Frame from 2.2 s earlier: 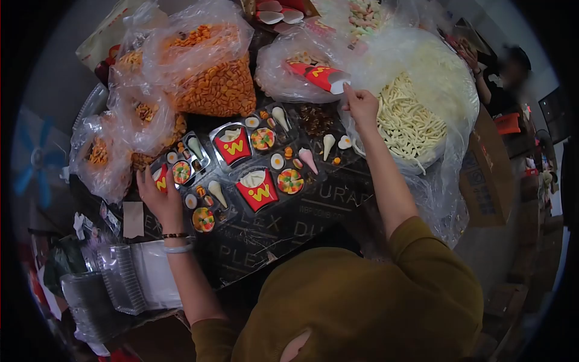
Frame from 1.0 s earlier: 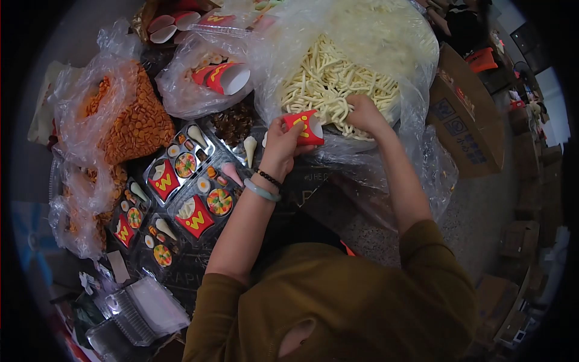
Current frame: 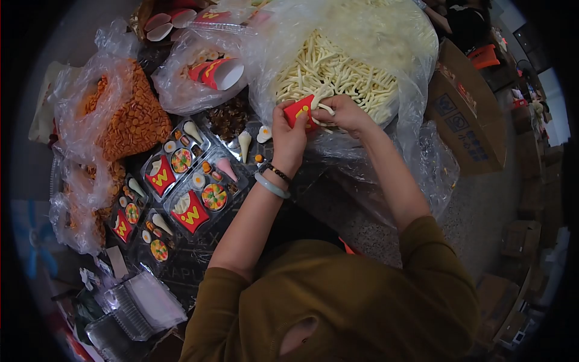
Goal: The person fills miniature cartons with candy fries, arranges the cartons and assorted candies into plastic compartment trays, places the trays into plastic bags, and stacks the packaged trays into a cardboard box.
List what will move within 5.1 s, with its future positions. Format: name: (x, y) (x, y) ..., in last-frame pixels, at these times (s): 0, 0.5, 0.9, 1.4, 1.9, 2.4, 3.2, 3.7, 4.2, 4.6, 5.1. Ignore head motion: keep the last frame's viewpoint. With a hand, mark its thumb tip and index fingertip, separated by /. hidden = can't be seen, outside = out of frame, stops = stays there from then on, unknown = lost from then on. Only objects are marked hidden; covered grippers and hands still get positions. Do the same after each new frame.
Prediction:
red paper fries carton: (300, 113) (297, 109) (301, 110) (300, 112) (289, 113) (278, 126) (224, 169) (186, 216) (168, 253) (158, 272) (152, 287)
bunch of pale candy fries: (319, 103) (318, 98) (319, 106) (317, 105) (306, 106) (296, 117) (247, 153) (203, 193) (181, 230) (163, 251) (155, 266)
left hand: (304, 110)/(293, 101) (308, 101)/(298, 100) (308, 100)/(305, 96) (301, 102)/(304, 98) (289, 103)/(294, 98) (274, 113)/(276, 109) (225, 161)/(214, 153) (184, 208)/(176, 202) (166, 250)/(159, 242) (157, 271)/(150, 265) (150, 282)/(146, 283)
right hand: (313, 115)/(312, 114) (318, 103)/(322, 87) (318, 98)/(315, 92) (330, 104)/(324, 91) (346, 82)/(351, 66) (338, 69)/(336, 63) (250, 164)/(239, 137) (205, 205)/(195, 190) (182, 250)/(171, 240) (152, 259)/(140, 250) (154, 281)/(152, 278)

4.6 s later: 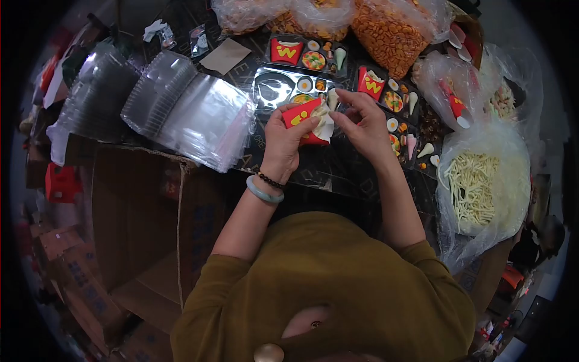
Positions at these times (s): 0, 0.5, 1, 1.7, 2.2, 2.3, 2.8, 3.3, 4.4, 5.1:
red paper fries carton: (306, 119) (272, 115) (262, 85) (266, 94) (268, 94) (268, 95) (268, 95) (272, 93) (276, 98) (279, 80)
bunch of pale candy fries: (324, 116) (290, 109) (274, 77) (270, 82) (271, 82) (271, 83) (271, 83) (273, 82) (278, 86) (282, 86)
compartment tray with cream cone candy: (294, 90) (294, 90) (294, 90) (294, 90) (294, 90) (294, 90) (294, 90) (294, 90) (294, 90) (306, 81)
clear plastic tray lid: hidden hidden hidden (157, 89) (157, 89) (157, 89) (156, 89) (160, 85) (293, 94) (298, 78)
left hand: (317, 119)/(299, 104) (282, 111)/(264, 105) (261, 94)/(246, 83) (163, 87)/(155, 91) (160, 92)/(155, 94) (160, 93)/(156, 94) (159, 93)/(154, 91) (144, 99)/(144, 92) (264, 87)/(258, 85) (233, 134)/(229, 134)
right hand: (336, 111)/(337, 92) (293, 117)/(291, 113) (270, 88)/(274, 88) (273, 85)/(276, 84) (273, 85)/(277, 84) (274, 85)/(278, 84) (273, 85)/(277, 85) (277, 78)/(281, 75) (288, 123)/(289, 79) (296, 106)/(286, 60)

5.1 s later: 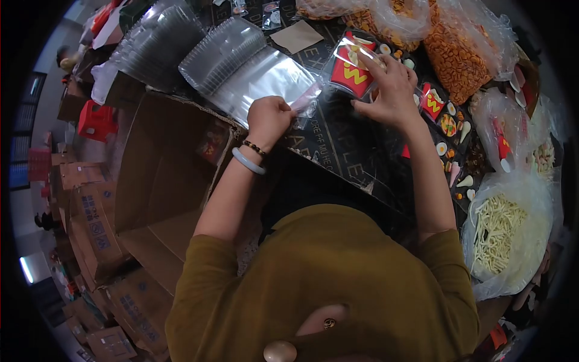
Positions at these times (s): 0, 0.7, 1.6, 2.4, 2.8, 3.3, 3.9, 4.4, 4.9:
red paper fries carton: (351, 73) (353, 96) (343, 104) (331, 111) (290, 119) (294, 99) (347, 112) (370, 207) (373, 209)
bunch of pale candy fries: (350, 79) (357, 80) (348, 88) (309, 98) (291, 104) hidden hidden hidden hidden
compartment tray with cream cone candy: (375, 81) (376, 104) (367, 111) (357, 115) (320, 121) (320, 115) (360, 131) (382, 184) (386, 187)
clear plastic tray lid: (369, 77) (372, 99) (363, 106) (354, 110) (317, 117) (320, 112) (360, 128) (382, 184) (386, 187)
clear self-seal plastic bag: (269, 87) (273, 94) (275, 95) (271, 94) (271, 88) (291, 97) (367, 137) (393, 176) (394, 179)
left hand: (292, 112)/(287, 112) (271, 106)/(267, 101) (274, 102)/(269, 105) (257, 102)/(262, 84) (265, 106)/(279, 81) (282, 121)/(303, 87) (351, 185)/(412, 173) (390, 118)/(392, 113) (396, 121)/(404, 120)
right hand: (361, 102)/(362, 57) (362, 125)/(365, 77) (354, 133)/(355, 84) (345, 139)/(341, 91) (305, 140)/(296, 97) (346, 127)/(371, 101) (385, 158)/(401, 126) (429, 141)/(428, 141) (403, 129)/(404, 120)

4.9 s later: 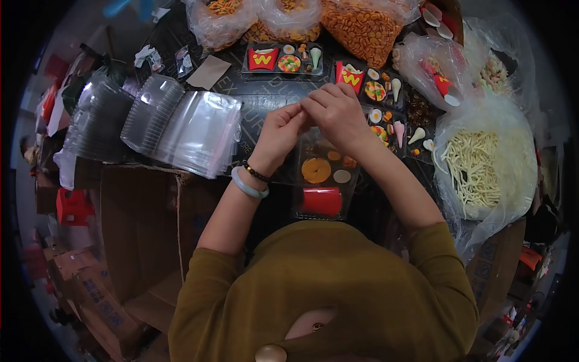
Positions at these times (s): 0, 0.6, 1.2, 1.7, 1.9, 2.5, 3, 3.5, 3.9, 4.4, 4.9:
red paper fries carton: (321, 201) (315, 201) (311, 207) (290, 202) (287, 197) stops
compartment tray with cream cone candy: (325, 176) (319, 175) (313, 185) (315, 210) (311, 203) (309, 197) stops
clear plastic tray lid: (325, 176) (319, 175) (313, 185) (315, 210) (311, 203) (309, 197) stops
clear self-seal plastic bag: (325, 165) (319, 167) (313, 180) (315, 210) (311, 203) (309, 197) stops
compartment tray with pink cone candy: (377, 127) (377, 127) (377, 127) (358, 133) (329, 131) stops
clear plastic tray lid: hidden hidden hidden hidden hidden (151, 115) (151, 115) (150, 116) (152, 114) (316, 109) (320, 125)
left hand: (305, 110)/(315, 106) (299, 114)/(307, 109) (296, 162)/(289, 149) (333, 238)/(341, 221) (330, 232)/(327, 214) (154, 113)/(149, 118) (150, 116)/(147, 122) (150, 117)/(148, 120) (150, 122)/(148, 119) (273, 103)/(291, 82) (292, 115)/(283, 99)
right hand: (314, 114)/(310, 106) (360, 122)/(359, 110) (355, 171)/(350, 167) (372, 166)/(386, 120) (344, 166)/(361, 117) (349, 149)/(358, 113) (350, 153)/(357, 120) (346, 158)/(350, 124) (345, 160)/(350, 125) (417, 116)/(428, 96) (336, 163)/(331, 110)

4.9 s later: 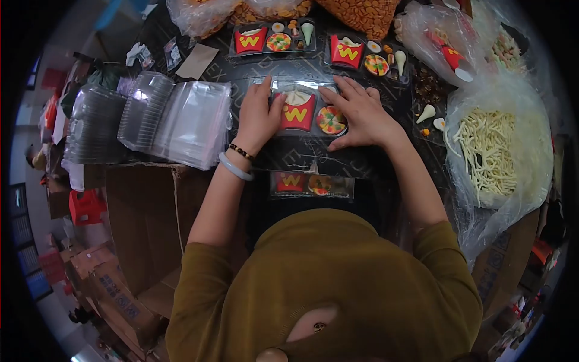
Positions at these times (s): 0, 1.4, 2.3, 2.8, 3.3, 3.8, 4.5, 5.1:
compartment tray with pink cone candy: (320, 111) (279, 122) (254, 114) (258, 121) (305, 183) (311, 167) (312, 163) (309, 176)
clear plastic tray lid: (314, 106) (272, 118) (252, 112) (258, 118) (304, 183) (310, 167) (311, 163) (309, 176)
clear self-seal plastic bag: (190, 122) (201, 121) (215, 113) (256, 121) (305, 159) (310, 157) (312, 155) (309, 172)
left hand: (282, 97)/(271, 80) (192, 131)/(191, 112) (214, 146)/(228, 106) (308, 181)/(334, 130) (247, 109)/(251, 102) (272, 101)/(282, 97) (275, 101)/(279, 97) (285, 144)/(281, 131)
right hand: (334, 146)/(325, 89) (275, 148)/(252, 105) (282, 114)/(298, 91) (311, 127)/(311, 109) (319, 98)/(321, 94) (288, 107)/(270, 96) (347, 91)/(347, 87) (343, 141)/(338, 142)

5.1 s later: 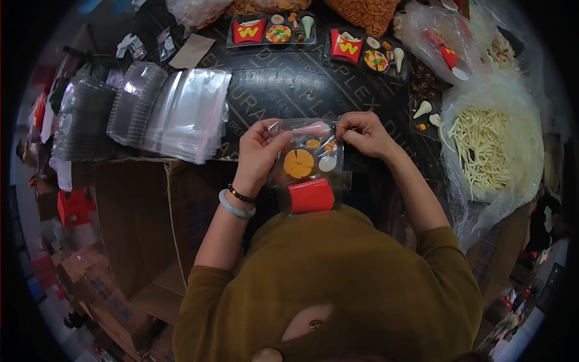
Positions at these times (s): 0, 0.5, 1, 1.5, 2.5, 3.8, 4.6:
compartment tray with pink cone candy: (308, 169) (315, 194) (311, 188) (312, 181) stops
clear plastic tray lid: (308, 169) (315, 194) (311, 188) (312, 181) stops
clear self-seal plastic bag: (308, 166) (315, 194) (311, 188) (312, 181) stops
compartment tray with pale green cone candy: (367, 52) (367, 52) (367, 52) (363, 50) (327, 91) (333, 91) (319, 93)
clear plastic tray lid: hidden hidden hidden (117, 122) (139, 97) (330, 62) (285, 90)
left hand: (286, 136)/(282, 123) (344, 220)/(349, 214) (330, 212)/(343, 190) (206, 118)/(193, 107) (135, 108)/(130, 99) (282, 76)/(285, 65) (288, 88)/(276, 75)
right hand: (345, 134)/(340, 135) (442, 244)/(438, 249) (432, 238)/(435, 243) (365, 76)/(371, 30) (330, 126)/(329, 65) (341, 119)/(338, 101) (331, 124)/(325, 68)

